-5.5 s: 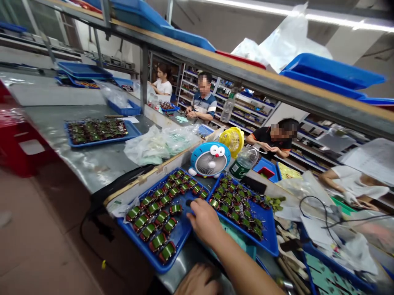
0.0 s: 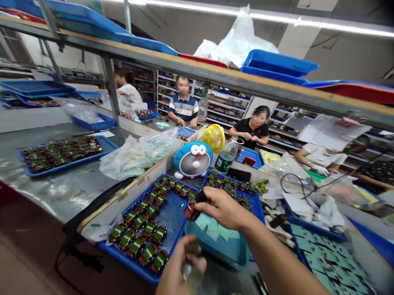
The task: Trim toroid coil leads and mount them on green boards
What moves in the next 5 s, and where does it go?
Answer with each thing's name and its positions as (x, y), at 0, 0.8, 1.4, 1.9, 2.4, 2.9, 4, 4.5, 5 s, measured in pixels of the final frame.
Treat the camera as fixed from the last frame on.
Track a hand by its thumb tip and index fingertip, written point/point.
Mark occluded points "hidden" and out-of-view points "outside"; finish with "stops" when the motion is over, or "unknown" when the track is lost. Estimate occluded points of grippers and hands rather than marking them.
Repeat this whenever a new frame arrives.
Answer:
copper toroid coil with green tape: (192, 211) (229, 246) (241, 250) (250, 271) (248, 281) outside outside outside (224, 271)
left hand: (200, 259)/(199, 238) (220, 225)/(247, 242) (232, 236)/(250, 247) (264, 288)/(263, 251) outside/(257, 272) outside outside outside (208, 232)/(248, 281)
right hand: (194, 205)/(201, 210) (244, 264)/(238, 238) (253, 274)/(246, 233) (270, 266)/(257, 257) (276, 283)/(267, 283) outside outside outside/(269, 294) outside

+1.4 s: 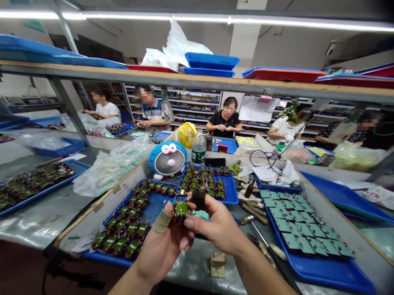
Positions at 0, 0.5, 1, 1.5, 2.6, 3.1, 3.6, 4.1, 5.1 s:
copper toroid coil with green tape: (181, 211) (192, 224) (190, 231) (196, 245) (199, 255) (197, 260) (174, 231) (175, 229) (206, 254)
left hand: (171, 203)/(192, 209) (203, 232)/(204, 209) (206, 244)/(200, 224) (209, 262)/(205, 242) (206, 274)/(208, 251) (210, 285)/(208, 252) (164, 210)/(190, 231) (163, 211)/(191, 232) (196, 234)/(214, 273)
right hand: (187, 223)/(189, 200) (202, 215)/(197, 214) (206, 225)/(202, 227) (207, 235)/(208, 241) (214, 248)/(211, 233) (210, 242)/(210, 237) (213, 250)/(208, 247) (214, 255)/(209, 249) (207, 273)/(206, 235)

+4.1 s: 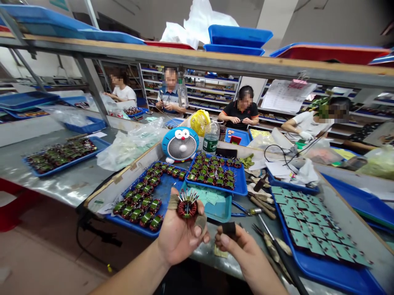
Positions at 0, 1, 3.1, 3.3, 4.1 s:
copper toroid coil with green tape: (187, 207) (213, 234) (158, 177) (157, 178) hidden
left hand: (175, 189)/(202, 212) (205, 215)/(218, 252) unknown
right hand: (221, 236)/(216, 230) (213, 250)/(214, 217) (155, 180)/(158, 182) (164, 179)/(165, 181) (232, 207)/(229, 197)

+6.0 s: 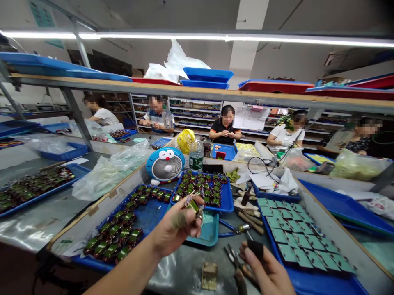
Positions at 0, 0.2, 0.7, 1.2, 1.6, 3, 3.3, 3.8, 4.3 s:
copper toroid coil with green tape: (191, 210) (204, 228) (208, 246) (204, 240) (200, 243) hidden (197, 253) (202, 262) (202, 250)
left hand: (197, 210)/(203, 203) (220, 254)/(215, 225) (220, 266)/(220, 248) (220, 263)/(216, 238) (220, 268)/(212, 239) unknown
right hand: (246, 249)/(238, 244) (245, 237)/(236, 223) (235, 250)/(228, 257) (226, 248)/(234, 263) (227, 242)/(223, 246) (218, 257)/(213, 250) (220, 257)/(210, 246) (219, 263)/(219, 271) (216, 267)/(214, 259)

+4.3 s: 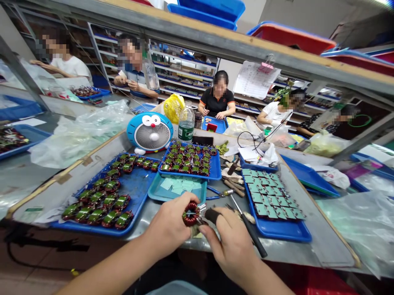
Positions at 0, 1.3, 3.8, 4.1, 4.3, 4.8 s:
copper toroid coil with green tape: (191, 214) (176, 196) (177, 185) (192, 179) (186, 186) (148, 206)
dark-handled metal lead tool: hidden hidden (240, 193) (274, 190) (267, 192) (248, 196)
left hand: (196, 225)/(199, 210) (170, 182)/(191, 195) (194, 186)/(189, 179) (201, 176)/(199, 176) (196, 187)/(196, 182) (167, 214)/(164, 191)
right hand: (206, 228)/(204, 221) (220, 232)/(216, 227) (245, 177)/(232, 178) (267, 182)/(256, 175) unknown

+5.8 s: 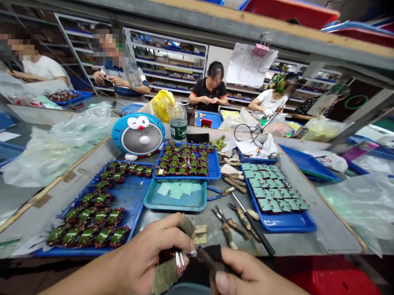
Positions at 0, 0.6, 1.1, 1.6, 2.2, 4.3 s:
copper toroid coil with green tape: (174, 255) (187, 254) (183, 261) (184, 262) (182, 281) (185, 261)
dark-handled metal lead tool: (214, 267) (220, 270) (214, 278) (215, 281) outside hidden
left hand: (185, 263)/(196, 259) (194, 270)/(197, 268) (184, 293)/(208, 252) (185, 288)/(200, 263) outside/(191, 288) (200, 273)/(199, 263)
right hand: (220, 285)/(205, 292) (219, 293)/(202, 277) outside/(204, 294) outside outside unknown

